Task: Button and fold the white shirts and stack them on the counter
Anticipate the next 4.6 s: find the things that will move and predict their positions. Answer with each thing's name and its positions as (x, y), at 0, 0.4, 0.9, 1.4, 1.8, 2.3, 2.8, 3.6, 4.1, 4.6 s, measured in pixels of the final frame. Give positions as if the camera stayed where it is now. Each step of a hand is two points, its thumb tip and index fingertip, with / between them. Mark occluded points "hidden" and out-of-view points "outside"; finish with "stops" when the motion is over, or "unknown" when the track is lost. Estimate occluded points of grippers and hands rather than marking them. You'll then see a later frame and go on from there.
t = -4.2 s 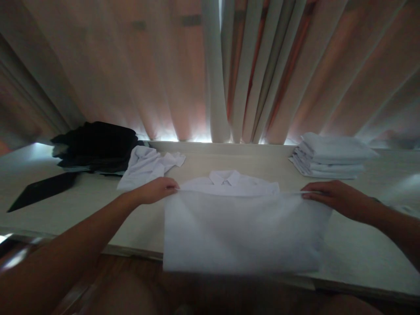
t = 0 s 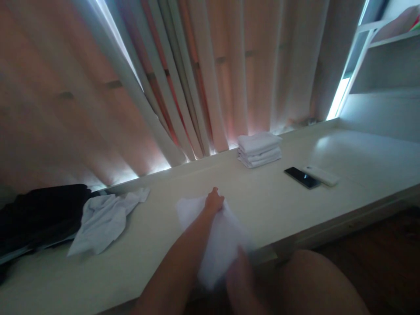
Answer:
white collared shirt: (218, 241) (219, 240) (212, 238) (216, 239) (214, 236) (212, 233) (210, 239) (209, 241) (205, 224) (205, 226)
left hand: (221, 197)/(217, 189) (207, 213)/(210, 207) (206, 218)/(208, 207) (194, 214)/(199, 205) (195, 214)/(200, 205) (197, 249)/(204, 234) (179, 269)/(189, 245) (183, 255)/(188, 249) (183, 220)/(182, 225) (196, 221)/(194, 209)
right hand: (237, 244)/(226, 239) (218, 274)/(211, 285) (227, 245)/(224, 225) (215, 219)/(208, 207) (216, 216)/(210, 206) (227, 236)/(215, 224) (250, 257)/(226, 235) (228, 242)/(219, 236) (224, 204)/(225, 202) (211, 234)/(212, 214)

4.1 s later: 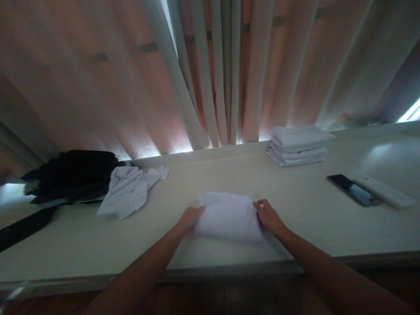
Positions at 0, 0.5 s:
left hand: (204, 208)/(201, 212) (216, 211)/(215, 198)
right hand: (252, 202)/(251, 199) (232, 229)/(235, 208)

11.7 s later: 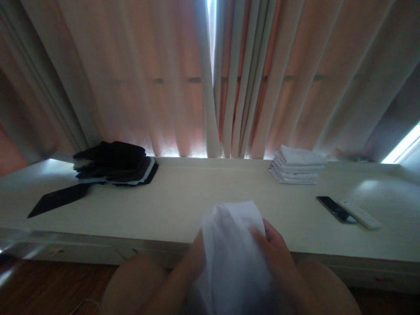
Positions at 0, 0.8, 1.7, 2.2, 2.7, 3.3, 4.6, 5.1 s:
white collared shirt: (233, 255) (235, 258) (240, 217) (249, 229) (238, 215) (207, 171) (199, 203) (227, 201)
left hand: (223, 235)/(222, 227) (211, 216)/(210, 211) (196, 155)/(207, 154) (216, 206)/(215, 209) (216, 188)/(218, 191) (183, 88)/(180, 92) outside (177, 128)/(179, 128)
right hand: (251, 225)/(243, 219) (255, 247)/(249, 237) unknown

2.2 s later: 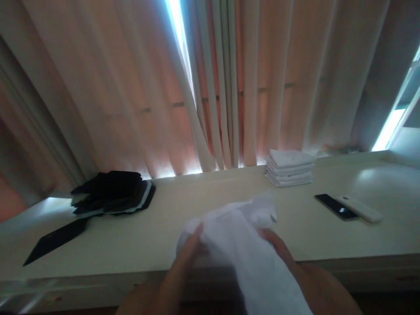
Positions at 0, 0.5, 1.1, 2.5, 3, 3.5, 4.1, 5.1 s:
white collared shirt: (243, 245) (232, 231) (192, 193) (174, 232) (214, 220) (214, 221) (218, 229) (220, 234)
left hand: (207, 225)/(208, 229) (207, 205)/(211, 208) (155, 124)/(154, 127) outside (160, 156)/(162, 155) (187, 181)/(188, 178) (209, 206)/(211, 206) (217, 211)/(217, 213)

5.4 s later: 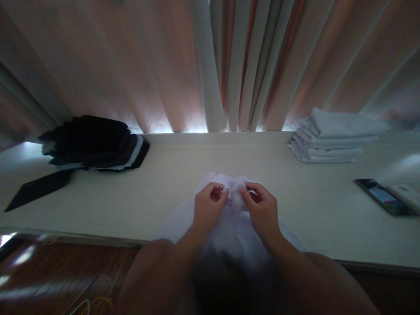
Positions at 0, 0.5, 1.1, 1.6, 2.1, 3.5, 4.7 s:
white collared shirt: (233, 226) (229, 224) (231, 228) (231, 227) (230, 227) (227, 224) (226, 220)
left hand: (227, 191)/(225, 191) (229, 193)/(228, 193) (231, 197)/(234, 196) (230, 197)/(232, 196) (231, 198)/(234, 197) (230, 198)/(231, 200) (230, 202)/(233, 202)
right hand: (241, 189)/(240, 186) (235, 195)/(234, 190) (237, 197)/(232, 195) (240, 198)/(233, 194) (236, 200)/(233, 193) (234, 203)/(236, 200) (235, 205)/(237, 205)

